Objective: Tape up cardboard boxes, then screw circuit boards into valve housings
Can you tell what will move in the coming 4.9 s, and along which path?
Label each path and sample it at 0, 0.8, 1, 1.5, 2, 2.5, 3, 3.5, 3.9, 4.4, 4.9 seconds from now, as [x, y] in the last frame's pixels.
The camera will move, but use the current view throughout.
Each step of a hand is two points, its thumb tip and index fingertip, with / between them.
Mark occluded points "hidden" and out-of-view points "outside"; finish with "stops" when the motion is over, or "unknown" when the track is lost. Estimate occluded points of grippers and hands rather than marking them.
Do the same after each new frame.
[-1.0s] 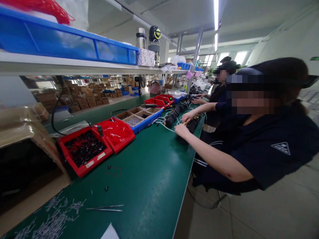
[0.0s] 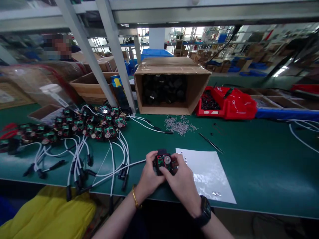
black valve housing with circuit board and white cable: [163, 163] [166, 162] [169, 166] [167, 161] [181, 172] [180, 173] [172, 160] [172, 158] stops
metal tweezers: [211, 143] [211, 143] [208, 140] [241, 153] [206, 163] [206, 163] [207, 164] [197, 165] [198, 165] [197, 164] [199, 167]
left hand: [166, 175]/[157, 153] [169, 168]/[167, 153] [169, 172]/[171, 159] [173, 170]/[170, 154] [184, 184]/[187, 161] [184, 183]/[187, 162] [177, 173]/[168, 151] [177, 171]/[168, 150] stops
right hand: [163, 168]/[169, 159] [177, 162]/[174, 162] [210, 141]/[212, 141] [233, 146]/[223, 149] [197, 153]/[196, 156] [197, 154]/[196, 158] [203, 156]/[201, 159] [190, 159]/[190, 160] [188, 159]/[188, 160] [186, 158]/[187, 159] [185, 161]/[184, 161]

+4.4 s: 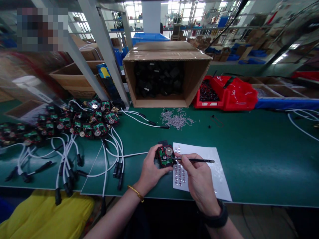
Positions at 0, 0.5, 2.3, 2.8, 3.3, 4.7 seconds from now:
black valve housing with circuit board and white cable: [166, 155] [166, 155] hidden hidden [172, 154] [179, 163]
black plastic cover: hidden hidden [166, 87] [193, 97] [249, 154] [193, 158]
right hand: [183, 156]/[183, 157] [181, 160]/[181, 160] [165, 90]/[167, 89] [194, 97]/[194, 101] [240, 152]/[251, 145] [198, 150]/[190, 147]

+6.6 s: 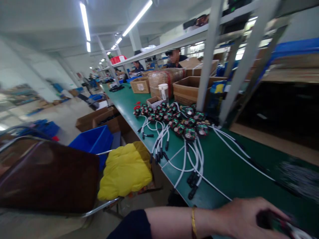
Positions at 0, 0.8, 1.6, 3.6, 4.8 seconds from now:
black valve housing with circuit board and white cable: [279, 226] outside outside outside outside
left hand: outside/[292, 221] outside outside outside/[288, 229] [264, 188]/[274, 183]
right hand: [238, 194]/[229, 180] outside outside outside outside

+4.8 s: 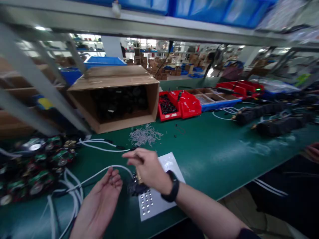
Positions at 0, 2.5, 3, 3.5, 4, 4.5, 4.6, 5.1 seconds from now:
metal tweezers: hidden hidden hidden hidden hidden [171, 164] [164, 176] [155, 196]

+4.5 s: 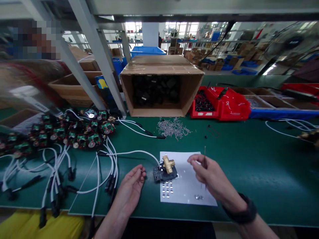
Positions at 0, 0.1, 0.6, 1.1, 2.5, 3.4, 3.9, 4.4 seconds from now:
black valve housing with circuit board and white cable: [166, 171] [166, 171] [166, 171] [164, 169] [176, 174] hidden hidden hidden
metal tweezers: [205, 161] [194, 171] [182, 184] [183, 193] hidden hidden hidden [205, 172]
left hand: [141, 171]/[141, 166] [142, 172]/[142, 168] [141, 175]/[141, 170] [157, 184]/[158, 186] [132, 149]/[140, 144] [107, 149]/[78, 154] [93, 162]/[98, 159] [112, 150]/[112, 150]
right hand: [190, 156]/[187, 158] [184, 169]/[181, 170] [181, 182]/[174, 180] [180, 191]/[172, 177] [178, 191]/[178, 167] unknown

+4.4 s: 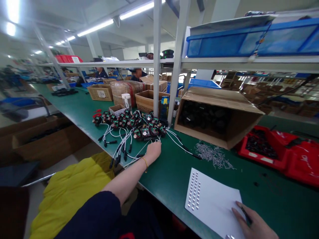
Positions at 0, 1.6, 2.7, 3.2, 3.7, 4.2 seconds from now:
metal tweezers: [245, 214] [202, 179] [243, 209] [222, 189] [222, 189] [249, 180]
black valve housing with circuit board and white cable: hidden [182, 171] [186, 168] [194, 187] [192, 181] [187, 169]
bunch of valve housings with white cables: [149, 133] [150, 140] stops
left hand: [162, 144]/[159, 145] [177, 182]/[169, 156] [191, 173]/[187, 164] [196, 195]/[201, 176] [195, 188]/[196, 173] [192, 179]/[186, 161]
right hand: [236, 209]/[238, 206] [188, 176]/[184, 177] [254, 202]/[223, 197] [212, 179]/[210, 182] [211, 179]/[211, 183] [252, 184]/[251, 183]

